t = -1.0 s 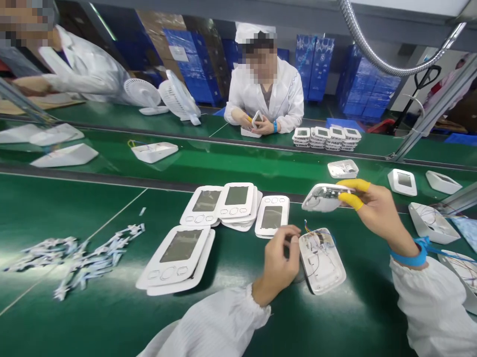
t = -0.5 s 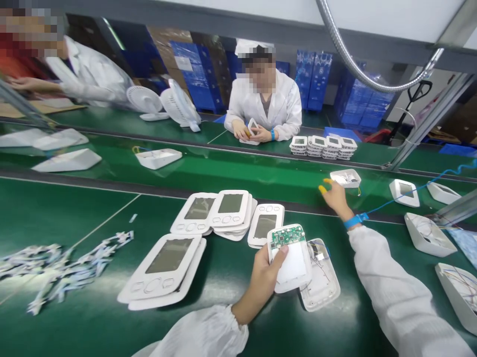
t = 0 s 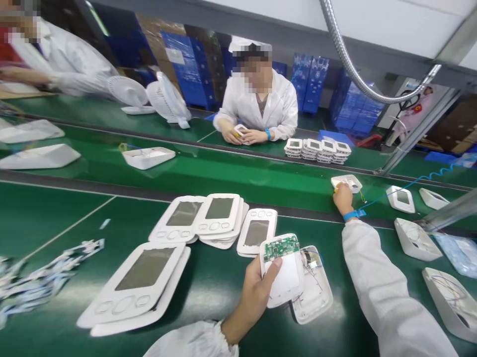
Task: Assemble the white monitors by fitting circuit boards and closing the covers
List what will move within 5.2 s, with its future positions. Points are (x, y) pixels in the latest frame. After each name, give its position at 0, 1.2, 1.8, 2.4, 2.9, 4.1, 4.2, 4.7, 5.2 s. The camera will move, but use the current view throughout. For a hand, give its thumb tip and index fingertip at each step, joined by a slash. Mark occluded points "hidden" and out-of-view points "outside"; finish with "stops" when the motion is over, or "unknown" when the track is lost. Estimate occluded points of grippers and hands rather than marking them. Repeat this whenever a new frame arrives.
white monitor front cover with circuit board: (282, 269) (275, 270) (282, 275) (284, 282) (284, 282) (290, 291) (291, 288) stops
white monitor rear housing with wires: (347, 184) (376, 242) stops
left hand: (281, 256)/(284, 255) (272, 259)/(276, 254) (280, 264)/(273, 250) (287, 273)/(290, 275) (287, 275)/(292, 276) (287, 270)/(282, 256) (285, 270)/(281, 255) (282, 269)/(282, 257) (284, 272)/(282, 260)
right hand: (333, 189)/(338, 186) (303, 253)/(295, 246) (303, 269)/(299, 259) (301, 279)/(292, 272) (294, 278)/(290, 276) (296, 271)/(290, 269) stops

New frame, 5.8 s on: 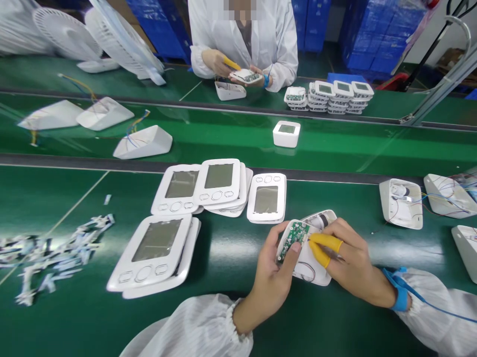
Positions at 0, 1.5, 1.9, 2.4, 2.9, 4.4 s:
white monitor front cover with circuit board: (303, 252) (304, 252) (303, 252) (303, 246) (299, 241) (300, 251)
left hand: (299, 241)/(296, 228) (300, 248)/(303, 225) (303, 244)/(311, 223) (301, 239)/(307, 221) (300, 229)/(299, 215) (300, 234)/(310, 239)
right hand: (317, 241)/(309, 245) (316, 244)/(311, 250) (317, 241)/(312, 249) (319, 237)/(310, 244) (317, 231)/(306, 232) (322, 237)/(313, 236)

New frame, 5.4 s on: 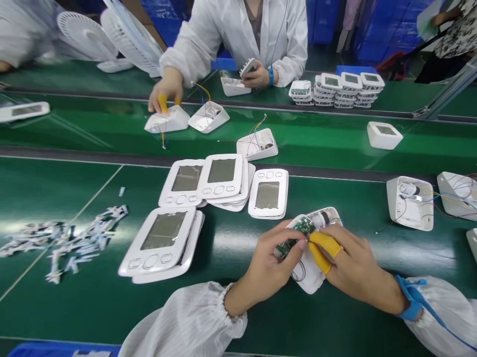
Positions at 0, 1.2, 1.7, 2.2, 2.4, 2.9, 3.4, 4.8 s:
white monitor front cover with circuit board: (303, 254) (300, 248) (301, 244) (303, 246) (303, 245) (304, 249) (305, 249) (355, 248)
left hand: (306, 241)/(311, 247) (293, 241)/(288, 215) (295, 241)/(290, 217) (296, 240)/(295, 217) (293, 238)/(292, 217) (294, 247)/(291, 220) (297, 244)/(295, 218) unknown
right hand: (320, 246)/(315, 247) (313, 242)/(312, 246) (314, 239)/(314, 250) (316, 236)/(313, 242) (319, 232)/(314, 232) (318, 239)/(307, 243) (316, 233)/(309, 240) (356, 277)/(342, 205)

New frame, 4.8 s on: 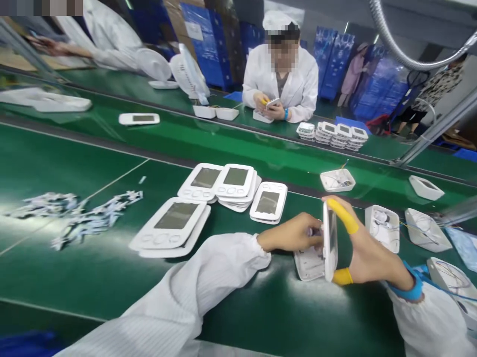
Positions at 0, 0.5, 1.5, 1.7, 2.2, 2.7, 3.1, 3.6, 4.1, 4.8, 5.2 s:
white monitor front cover with circuit board: (329, 239) (313, 239) (316, 237) (317, 238) (317, 237) (315, 236) (312, 236) (310, 237) stops
white monitor rear housing with wires: hidden (301, 256) (301, 241) (300, 240) (301, 240) (301, 244) (299, 244) stops
right hand: (330, 269)/(322, 204) (317, 264)/(298, 214) (316, 273)/(304, 212) (316, 275)/(305, 213) (316, 272)/(305, 212) (314, 269)/(306, 211) (310, 268)/(303, 211) (310, 267)/(301, 213) (311, 269)/(299, 219) (310, 269)/(296, 226) (309, 267)/(294, 231)

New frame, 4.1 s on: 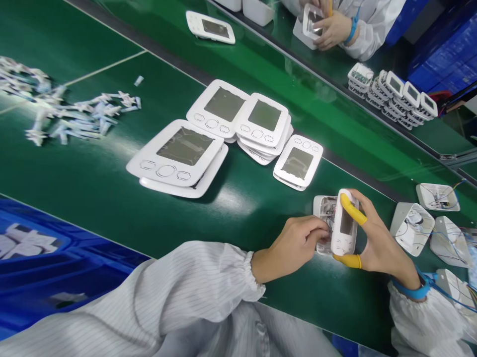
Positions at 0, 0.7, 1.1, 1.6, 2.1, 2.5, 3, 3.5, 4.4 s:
white monitor front cover with circuit board: (344, 224) (344, 224) (344, 225) (346, 227) (349, 226) (351, 229) (350, 227) (337, 228) (395, 243)
white monitor rear housing with wires: (324, 223) (324, 221) (324, 221) (324, 221) (328, 228) (332, 227) (328, 227) (323, 226) (377, 234)
left hand: (324, 229)/(333, 237) (324, 229)/(332, 241) (322, 231)/(331, 242) (325, 234)/(336, 243) (325, 227)/(336, 221) (331, 215)/(337, 213) (316, 219)/(322, 213) (322, 234)/(318, 208) (381, 260)/(377, 215)
right hand: (334, 251)/(340, 197) (332, 251)/(334, 205) (332, 249)/(331, 210) (335, 253)/(337, 208) (335, 253)/(335, 210) (335, 254)/(339, 209) (337, 252)/(335, 210) (325, 255)/(339, 199) (409, 260)/(395, 198)

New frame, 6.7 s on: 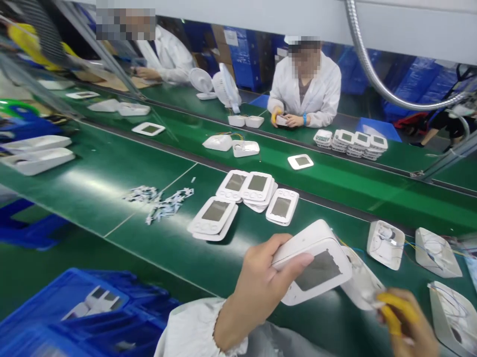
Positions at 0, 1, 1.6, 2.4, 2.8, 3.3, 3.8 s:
white monitor front cover with circuit board: (317, 270) (270, 268) (252, 269) (257, 279) (256, 276) stops
white monitor rear housing with wires: (304, 251) (264, 261) (246, 265) stops
white monitor rear housing with wires: (361, 280) (309, 240) stops
left hand: (306, 251)/(300, 250) (254, 255)/(259, 268) (240, 270)/(251, 257) (245, 280)/(251, 252) (250, 265)/(254, 251) (250, 266)/(256, 254) (248, 272)/(249, 246)
right hand: (369, 304)/(364, 295) (261, 289)/(274, 240) (246, 290)/(252, 248) (246, 304)/(256, 254) (246, 299)/(256, 252) stops

